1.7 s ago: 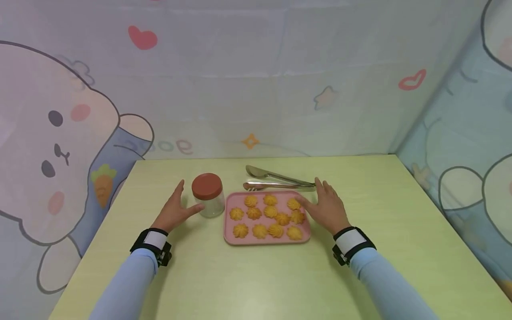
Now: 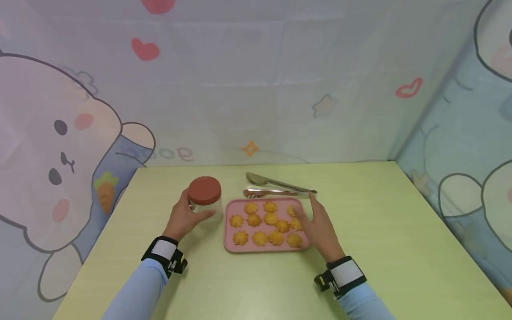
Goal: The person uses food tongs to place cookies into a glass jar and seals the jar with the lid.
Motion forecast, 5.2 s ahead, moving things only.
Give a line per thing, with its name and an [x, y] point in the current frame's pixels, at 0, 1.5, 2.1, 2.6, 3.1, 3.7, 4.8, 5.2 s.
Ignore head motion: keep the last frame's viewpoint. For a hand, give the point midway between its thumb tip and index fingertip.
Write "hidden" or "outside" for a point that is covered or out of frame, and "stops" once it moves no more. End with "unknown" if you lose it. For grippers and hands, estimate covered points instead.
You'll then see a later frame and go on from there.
clear glass jar: [206, 207] [238, 228] [246, 233] stops
red-brown jar lid: [205, 189] [252, 221] [261, 225] stops
left hand: [217, 195] [258, 222] [257, 223] [258, 224] [260, 227] stops
right hand: [306, 197] [277, 204] [265, 208] [265, 213] [263, 217] [264, 215] [266, 212] [265, 217]

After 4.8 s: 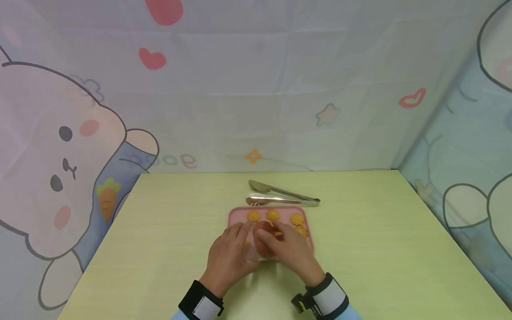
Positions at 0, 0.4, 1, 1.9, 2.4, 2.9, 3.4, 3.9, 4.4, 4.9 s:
clear glass jar: [249, 243] [250, 244] [250, 243] [250, 243] [251, 241] [250, 238] [249, 234] [234, 222] [218, 216] [213, 216]
red-brown jar lid: [264, 238] [267, 236] [268, 236] [270, 234] [275, 233] [303, 222] [335, 219] [349, 228] [350, 231] [352, 232]
left hand: [263, 235] [265, 235] [265, 235] [264, 235] [263, 234] [260, 229] [258, 227] [244, 215] [229, 210] [223, 209]
right hand: [269, 220] [268, 225] [271, 223] [272, 224] [275, 224] [301, 214] [333, 211] [349, 219] [352, 223] [353, 228]

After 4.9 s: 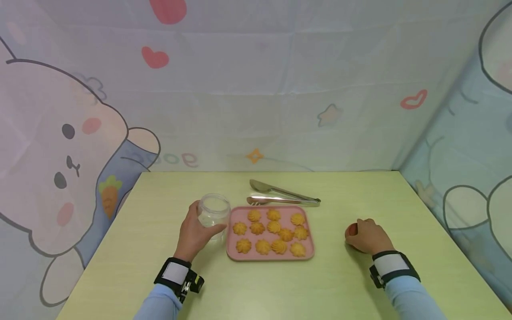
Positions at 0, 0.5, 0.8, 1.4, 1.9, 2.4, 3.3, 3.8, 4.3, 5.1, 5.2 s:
metal food tongs: [283, 196] [283, 196] [283, 196] [283, 196] [283, 196] [283, 196] [283, 196] [282, 194] [281, 195] [294, 190] [296, 190]
left hand: [223, 208] [222, 210] [222, 213] [218, 212] [215, 210] [212, 211] [204, 224] [204, 228] [206, 229] unknown
right hand: [353, 228] [347, 218] [344, 216] unknown

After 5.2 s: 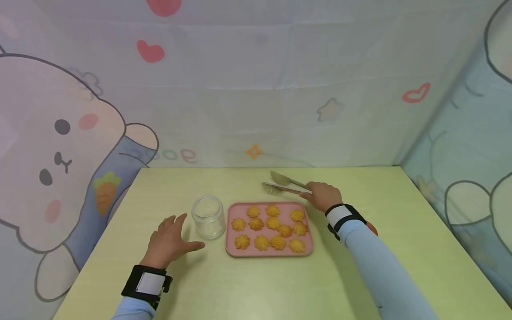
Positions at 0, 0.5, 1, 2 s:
metal food tongs: [296, 187] [306, 186] [312, 202] [320, 226]
right hand: [307, 190] [319, 196] [325, 216] [335, 240]

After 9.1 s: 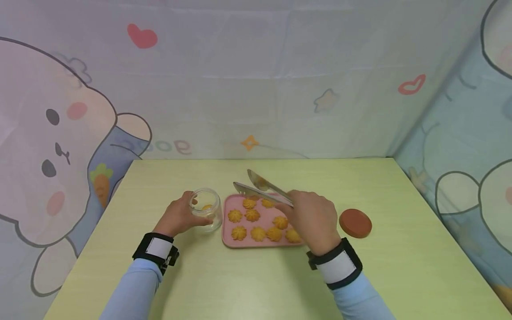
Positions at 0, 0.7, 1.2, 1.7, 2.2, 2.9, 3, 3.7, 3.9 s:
metal food tongs: [270, 191] [274, 212] [272, 217] [270, 216] [270, 216] [272, 214] [272, 214] [276, 210] [278, 208]
golden swirl cookie: [252, 215] [252, 215] [252, 215] [252, 213] [253, 213] [253, 211] [254, 210] [256, 204] [257, 202]
right hand: [286, 203] [291, 223] [288, 227] [287, 226] [288, 227] [289, 225] [289, 225] [293, 221] [294, 220]

